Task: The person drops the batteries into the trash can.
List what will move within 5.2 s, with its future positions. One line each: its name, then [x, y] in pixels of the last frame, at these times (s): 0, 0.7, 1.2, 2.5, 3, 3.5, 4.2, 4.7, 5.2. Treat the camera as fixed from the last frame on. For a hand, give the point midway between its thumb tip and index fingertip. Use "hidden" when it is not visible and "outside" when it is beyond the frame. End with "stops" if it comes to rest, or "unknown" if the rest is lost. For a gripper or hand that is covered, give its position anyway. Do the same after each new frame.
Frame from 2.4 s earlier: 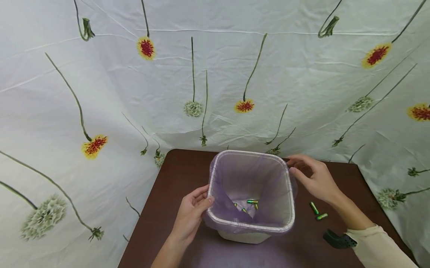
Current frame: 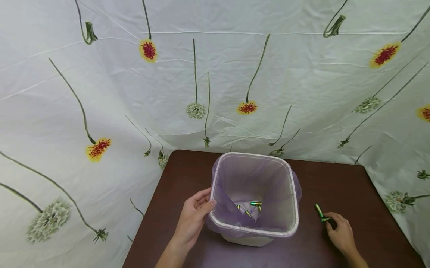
green and gold battery: [326, 220] [329, 221] [327, 208] [302, 164] [285, 160] [267, 158] hidden hidden hidden
right hand: [316, 218] [317, 219] [315, 206] [290, 164] [273, 160] [257, 158] [262, 157] [276, 165] [291, 172]

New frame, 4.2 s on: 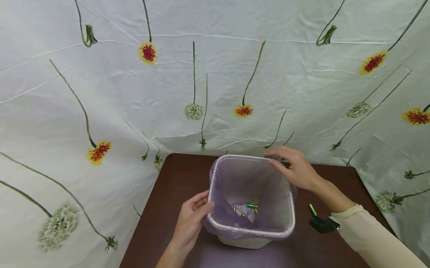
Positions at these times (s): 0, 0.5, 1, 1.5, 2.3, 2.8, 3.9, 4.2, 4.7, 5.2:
green and gold battery: [312, 210] [312, 210] [312, 210] [312, 210] [312, 210] [312, 210] [316, 204] [317, 198] [314, 185] [304, 171]
right hand: [259, 159] [273, 167] [287, 173] [298, 180] [303, 200] [300, 201] [304, 201] [304, 196] [301, 182] [292, 169]

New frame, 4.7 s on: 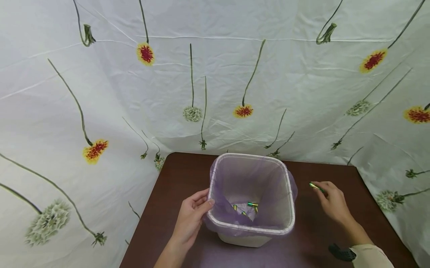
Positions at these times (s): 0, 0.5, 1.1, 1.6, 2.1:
green and gold battery: [318, 188] [308, 174] [283, 165] [260, 167] [243, 199]
right hand: [304, 185] [295, 172] [270, 165] [247, 168] [249, 165]

